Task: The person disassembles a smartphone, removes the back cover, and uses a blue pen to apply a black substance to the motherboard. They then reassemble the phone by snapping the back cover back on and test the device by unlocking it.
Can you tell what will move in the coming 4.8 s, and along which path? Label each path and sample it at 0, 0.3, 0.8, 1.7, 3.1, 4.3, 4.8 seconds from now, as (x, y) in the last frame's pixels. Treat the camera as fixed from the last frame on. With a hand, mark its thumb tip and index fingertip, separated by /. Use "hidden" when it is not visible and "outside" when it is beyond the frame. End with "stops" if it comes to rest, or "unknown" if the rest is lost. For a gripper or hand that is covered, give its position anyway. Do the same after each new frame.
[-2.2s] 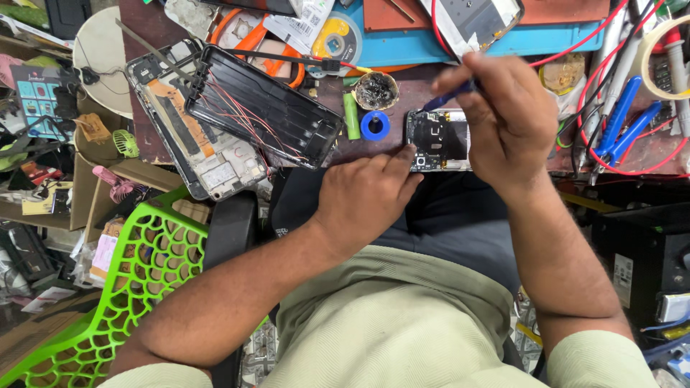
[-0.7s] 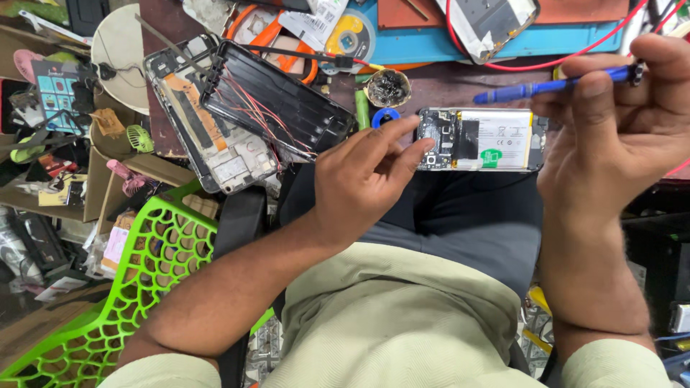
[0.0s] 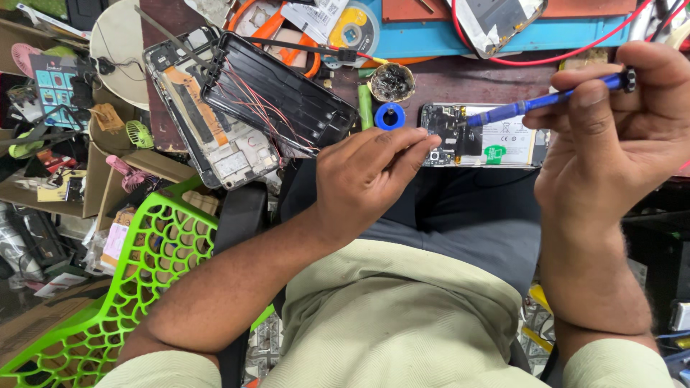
blue precision screwdriver: (544, 101) (531, 107) (515, 128) (484, 170) (473, 169) (564, 95) (561, 20)
left hand: (432, 143)/(422, 132) (432, 147)/(420, 134) (437, 154)/(427, 135) (426, 179)/(421, 148) stops
right hand: (585, 90)/(613, 72) (573, 96)/(599, 80) (501, 134)/(581, 88) (469, 172)/(514, 157) (463, 166)/(484, 146) (558, 99)/(613, 105) (570, 26)/(626, 27)

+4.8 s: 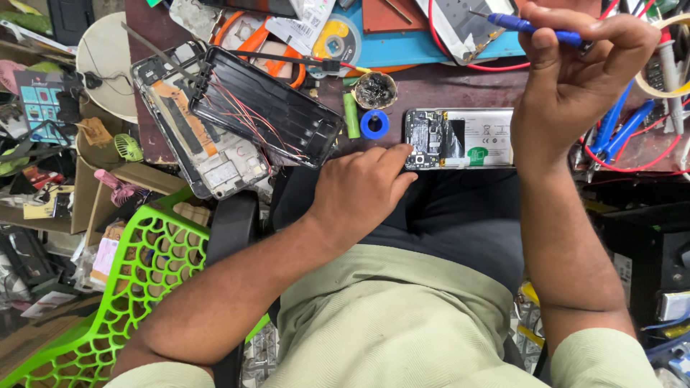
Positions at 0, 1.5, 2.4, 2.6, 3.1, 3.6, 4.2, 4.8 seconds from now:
blue precision screwdriver: (530, 28) (507, 175) (486, 193) (486, 193) (464, 149) (464, 137) (441, 149) (441, 146)
left hand: (417, 180)/(408, 151) (430, 190)/(425, 183) (429, 196)/(424, 190) (428, 197)/(424, 190) (418, 180)/(402, 152) stops
right hand: (540, 33)/(590, 33) (516, 177)/(560, 156) (495, 202)/(519, 194) (471, 199)/(515, 188) (454, 150)/(493, 137) (439, 143)/(444, 136) (442, 149)/(451, 127) (429, 147)/(445, 130)

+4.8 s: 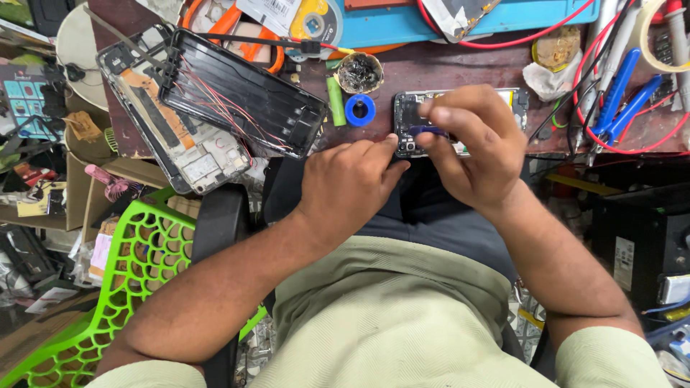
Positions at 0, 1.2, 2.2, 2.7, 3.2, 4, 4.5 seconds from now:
blue precision screwdriver: (431, 130) (473, 104) (544, 25) (514, 90) (503, 95) (500, 105) (503, 101)
left hand: (406, 168)/(394, 141) (407, 171)/(393, 141) (415, 155)/(400, 139) (410, 138)/(402, 116) (408, 140)/(403, 127) (407, 144)/(405, 133) (419, 164)/(407, 115)
right hand: (419, 133)/(435, 113) (467, 99)/(506, 86) (561, 41)/(602, 32) (548, 84)/(576, 63) (525, 89)/(553, 69) (487, 114)/(548, 69) (489, 115)/(594, 48)

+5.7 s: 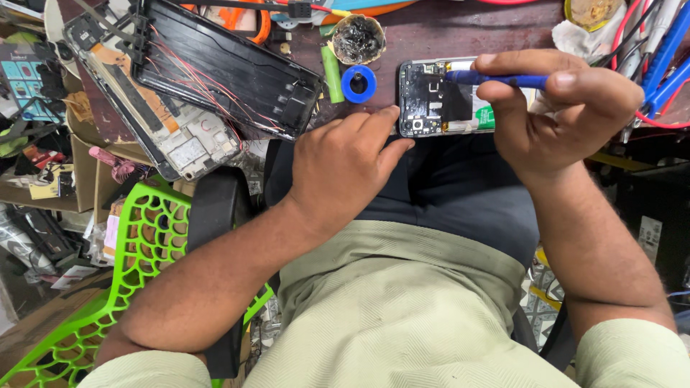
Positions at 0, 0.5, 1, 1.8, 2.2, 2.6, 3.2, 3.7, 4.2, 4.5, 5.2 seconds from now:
blue precision screwdriver: (501, 79) (511, 56) (508, 54) (502, 33) (504, 38) (493, 38) (490, 30) outside outside stops
opened smartphone with white battery: (469, 97) (469, 96) (469, 97) (474, 95) (475, 95) (474, 95) (471, 96) (477, 90) (475, 90) (476, 93) (499, 94)
left hand: (410, 148)/(395, 113) (411, 149)/(396, 113) (410, 148)/(397, 114) (410, 149)/(396, 113) (411, 148)/(395, 111) (411, 151)/(395, 111) (409, 148)/(394, 112) (417, 146)/(398, 112) (413, 135)/(399, 120) (393, 135)/(408, 107) (466, 137)/(508, 43)
right hand: (485, 88)/(563, 81) (492, 62)/(562, 36) (488, 62)/(552, 34) (550, 39)/(554, 37) (548, 46)/(555, 36) (535, 36)/(557, 11) (501, 37)/outside outside outside outside (440, 154)/(425, 153)

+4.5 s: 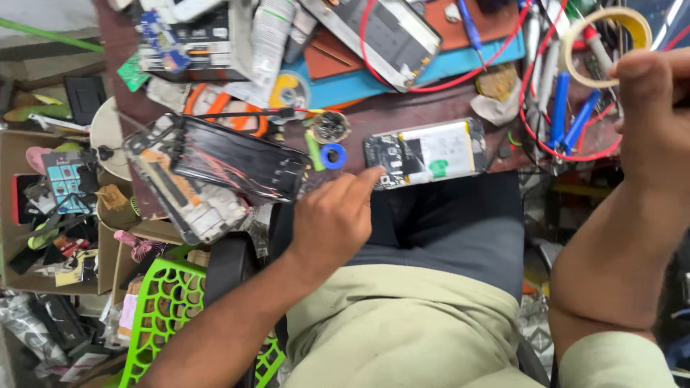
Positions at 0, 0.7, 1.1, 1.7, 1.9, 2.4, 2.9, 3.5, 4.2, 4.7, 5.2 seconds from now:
opened smartphone with white battery: (425, 154) (440, 152) (431, 168) (443, 210) (455, 230) (475, 239) (438, 202) (442, 227) (454, 240) (446, 238) (438, 218)
left hand: (370, 192)/(378, 169) (431, 187)/(443, 117) (437, 204)/(438, 123) (460, 229)/(442, 188) (470, 251)/(451, 218) (476, 258)/(465, 231) (455, 207)/(439, 187) (449, 226)/(441, 203) (451, 253)/(449, 222) (452, 241)/(442, 218) (432, 222)/(435, 195)
right hand: (609, 68)/(614, 65) (416, 204)/(405, 204) (440, 221)/(428, 188) (444, 205)/(442, 184) (440, 229)/(444, 201) (441, 238)/(452, 205) (444, 215)/(442, 204) (436, 222)/(432, 211) (424, 231)/(430, 214) (429, 230)/(429, 215) (433, 223)/(433, 210)

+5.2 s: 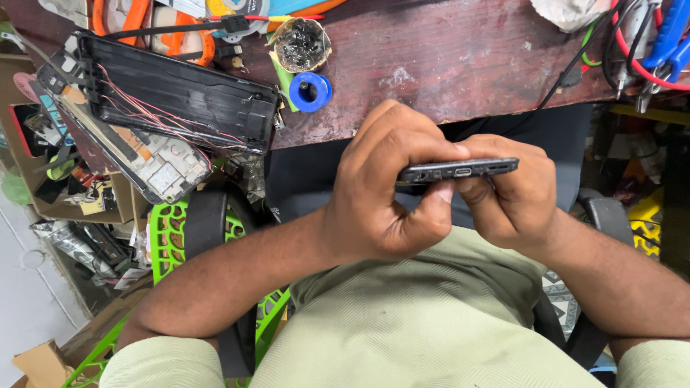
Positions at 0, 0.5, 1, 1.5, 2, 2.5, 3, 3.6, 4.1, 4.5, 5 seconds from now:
opened smartphone with white battery: (455, 172) (448, 159) (440, 152) (431, 166) (434, 149) (445, 142) (456, 156) (462, 129) (446, 123) (445, 122) (440, 121)
left hand: (444, 184)/(453, 148) (445, 166)/(438, 141) (450, 158)/(434, 130) (449, 141)/(427, 108) (449, 146)/(435, 108) (428, 154)/(439, 114) (428, 175)/(452, 129) (458, 114)/(452, 88) (441, 92)/(441, 81) (442, 91)/(444, 82) (434, 83)/(443, 70)
right hand: (449, 175)/(452, 156) (445, 170)/(449, 153) (453, 163)/(448, 149) (460, 153)/(434, 141) (453, 148)/(428, 137) (455, 155)/(433, 140) (449, 166)/(443, 153) (496, 119)/(482, 115) outside outside outside

